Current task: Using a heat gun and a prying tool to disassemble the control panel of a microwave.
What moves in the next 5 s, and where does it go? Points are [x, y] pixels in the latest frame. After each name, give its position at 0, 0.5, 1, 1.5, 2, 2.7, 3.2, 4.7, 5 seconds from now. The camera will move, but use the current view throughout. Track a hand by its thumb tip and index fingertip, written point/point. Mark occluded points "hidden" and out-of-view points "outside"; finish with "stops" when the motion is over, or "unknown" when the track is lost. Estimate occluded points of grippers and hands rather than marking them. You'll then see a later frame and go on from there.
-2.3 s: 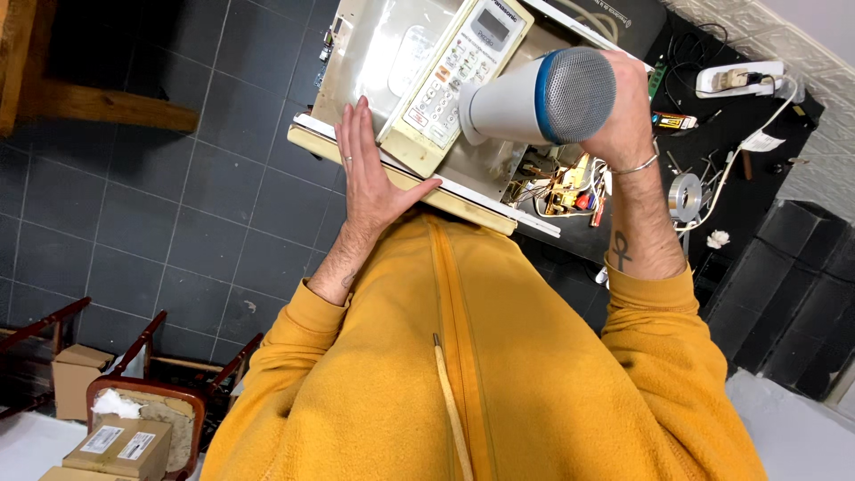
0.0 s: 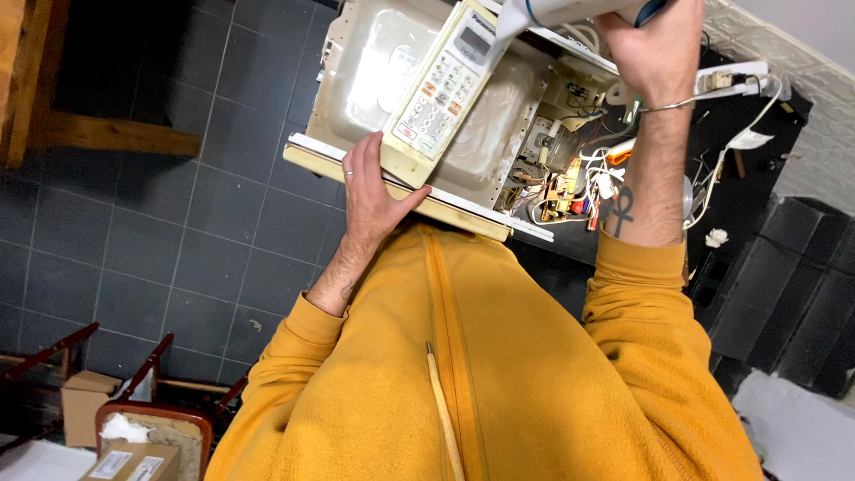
white and blue hair dryer: [581, 11] [632, 78] [688, 153] [680, 276] [604, 302] [601, 263] [606, 236] [614, 231] [621, 233]
cream microwave control panel: [445, 91] [453, 93] [453, 93] [460, 103] [467, 98] [489, 99] [466, 94] [459, 104] [469, 106]
left hand: [430, 187]/[379, 135] [435, 186]/[385, 134] [432, 189]/[385, 134] [434, 195]/[407, 124] [434, 186]/[425, 112] [461, 172]/[434, 115] [425, 167]/[407, 102] [426, 156]/[428, 74] [443, 173]/[437, 85]

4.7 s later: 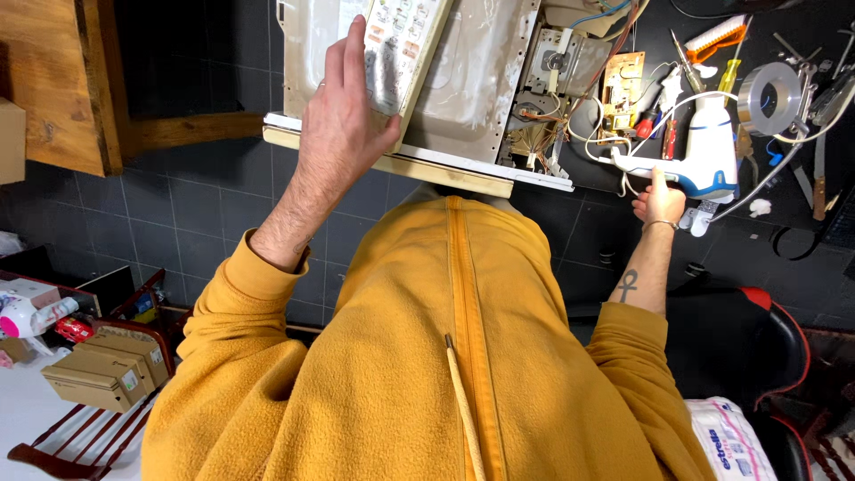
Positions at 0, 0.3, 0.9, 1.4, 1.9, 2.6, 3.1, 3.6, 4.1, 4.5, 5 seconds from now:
cream microwave control panel: [405, 47] [416, 47] [445, 39] [418, 59] [418, 51] [428, 30] [418, 45] [382, 66] [382, 36] stops
wooden-handled knife: hidden hidden hidden hidden hidden [559, 158] [595, 201] [576, 228] [387, 158] [358, 130] [350, 131]
left hand: [394, 116]/[354, 20] [414, 132]/[372, 31] [424, 138]/[381, 66] [420, 142]/[353, 71] [424, 139]/[364, 72] [422, 130]/[363, 66] [421, 128]/[358, 69] [475, 218]/[483, 178] [416, 136]/[359, 71] [414, 135]/[352, 61] [417, 135]/[350, 60]
right hand: [661, 163]/[644, 186] [620, 176]/[624, 186] [568, 148]/[572, 149] [575, 162]/[577, 161] [573, 153]/[577, 164] [556, 169]/[560, 179] [584, 228]/[594, 244] [503, 205]/[506, 201] [399, 138]/[394, 134] [387, 120]/[385, 122] [373, 119]/[375, 127]

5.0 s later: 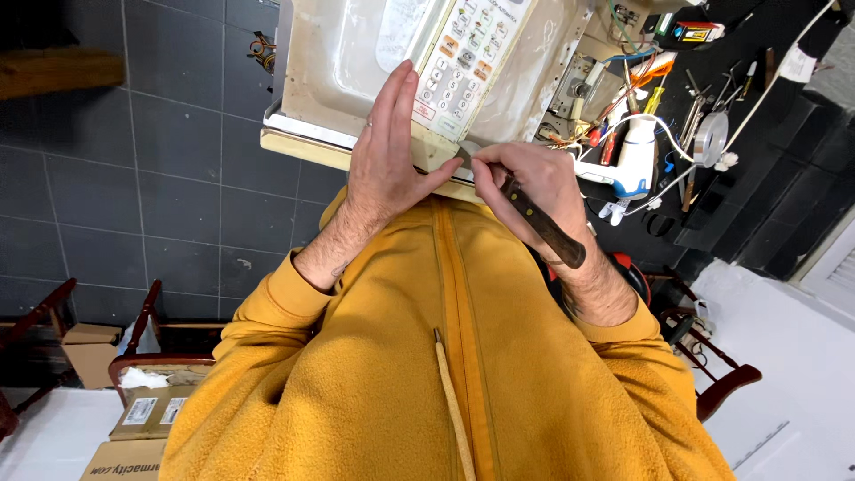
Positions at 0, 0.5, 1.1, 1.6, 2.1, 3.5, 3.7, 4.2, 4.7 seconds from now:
cream microwave control panel: [466, 60] [464, 57] [478, 62] [486, 63] stops
keypad overlay sheet: [465, 60] [465, 60] [465, 60] [463, 54] [460, 51] [462, 46] [461, 46] [461, 42] [463, 38]
left hand: [462, 158]/[408, 73] [463, 155]/[410, 71] [452, 137]/[433, 84] [447, 127]/[441, 107] [425, 118]/[435, 113] [412, 103]/[425, 105] [414, 102]/[422, 108] [413, 100]/[421, 102] [415, 98]/[425, 99]
right hand: [473, 162]/[471, 170] [482, 168]/[476, 174] [485, 171]/[479, 176] [491, 167]/[483, 172] [486, 163]/[480, 170] [483, 169]/[478, 172] stops

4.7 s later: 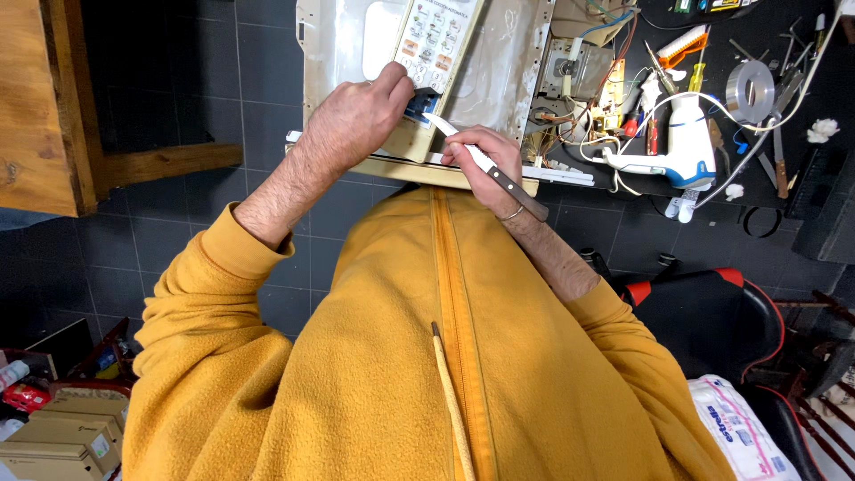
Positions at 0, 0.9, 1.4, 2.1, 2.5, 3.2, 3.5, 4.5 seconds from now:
cream microwave control panel: [433, 53] [432, 59] [443, 59] [438, 65] [437, 65] [441, 67] [440, 68] [434, 80]
wooden-handled knife: [486, 166] [481, 166] [497, 161] [488, 137] [487, 139] [490, 137] [489, 137] [504, 153]
left hand: [388, 94]/[396, 93] [422, 116]/[409, 90] [410, 87]/[409, 78] [394, 85]/[409, 77] [395, 88]/[409, 78] [393, 85]/[411, 77] [394, 88]/[411, 78] [409, 80]/[404, 75]
right hand: [450, 142]/[445, 143] [448, 136]/[440, 141] [456, 116]/[469, 126] [447, 103]/[476, 111] [448, 105]/[476, 111] [451, 106]/[479, 109] [451, 106]/[479, 110] [455, 119]/[483, 119]

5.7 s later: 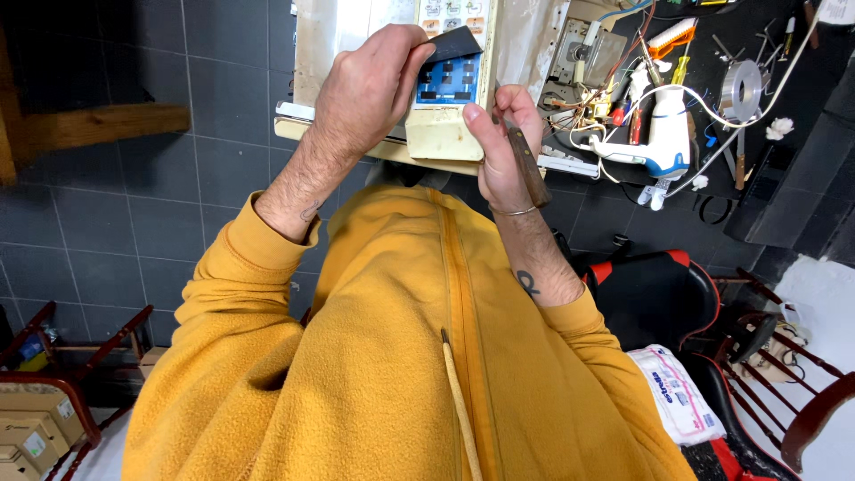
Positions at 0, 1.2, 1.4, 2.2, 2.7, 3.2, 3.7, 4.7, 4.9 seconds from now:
cream microwave control panel: [452, 60] [445, 54] [443, 54] [450, 55] [450, 44] [447, 34] [452, 34] [440, 6] [444, 1]
wooden-handled knife: [518, 147] [503, 145] [501, 144] [539, 136] [547, 127] [545, 125] [536, 137] [496, 106] [498, 107]
keypad overlay sheet: [452, 32] [447, 31] [447, 32] [442, 8] outside outside [454, 3] outside outside
left hand: [428, 51]/[421, 41] [423, 52]/[416, 48] [421, 55]/[415, 50] outside/[402, 7] outside outside [428, 37]/[442, 15] [424, 23]/[426, 21] [423, 18]/[425, 15]
right hand: [470, 109]/[498, 110] [460, 107]/[486, 110] [456, 108]/[484, 111] [476, 87]/[500, 83] [483, 74]/[507, 75] [481, 76]/[504, 78] [479, 98]/[499, 94] [456, 72]/[487, 76] [459, 72]/[487, 78]

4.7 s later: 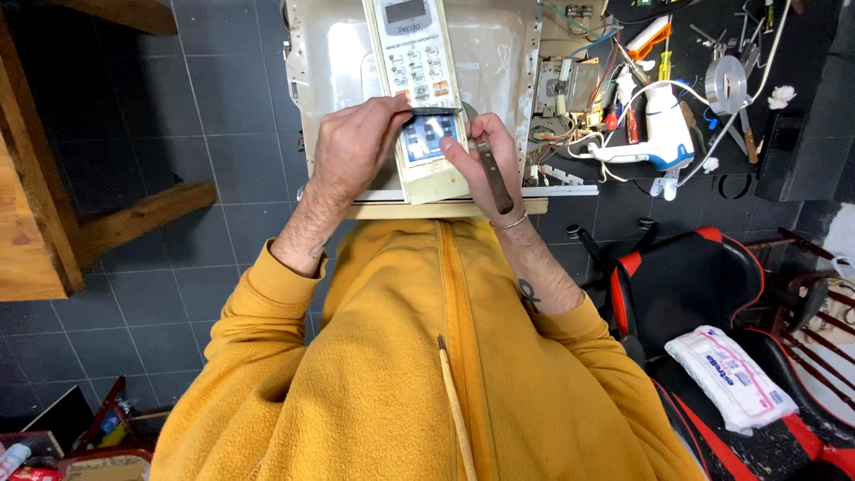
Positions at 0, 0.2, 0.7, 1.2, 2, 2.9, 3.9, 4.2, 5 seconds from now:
cream microwave control panel: [419, 87] [422, 83] [419, 84] [418, 90] [415, 96] [412, 121] [405, 118] stops
wooden-handled knife: [486, 160] [488, 160] [492, 156] [487, 160] [483, 164] [528, 167] [514, 161] [514, 159] [504, 165]
keypad overlay sheet: [421, 83] [423, 82] [422, 87] [418, 90] [414, 99] [434, 111] [422, 103] [417, 102] [409, 103]
left hand: [408, 113]/[410, 110] [407, 110]/[408, 106] [401, 101]/[393, 94] [393, 99]/[384, 97] [390, 109]/[382, 106] [419, 117]/[412, 116] [397, 106]/[390, 108] [393, 102]/[384, 112] [384, 105]/[377, 121]
right hand: [445, 139]/[473, 135] [447, 138]/[474, 137] [448, 137]/[471, 136] [445, 139]/[467, 139] [442, 150]/[466, 142] [472, 152]/[478, 149] [463, 149]/[475, 144] [462, 149]/[474, 144] [458, 156]/[474, 147]

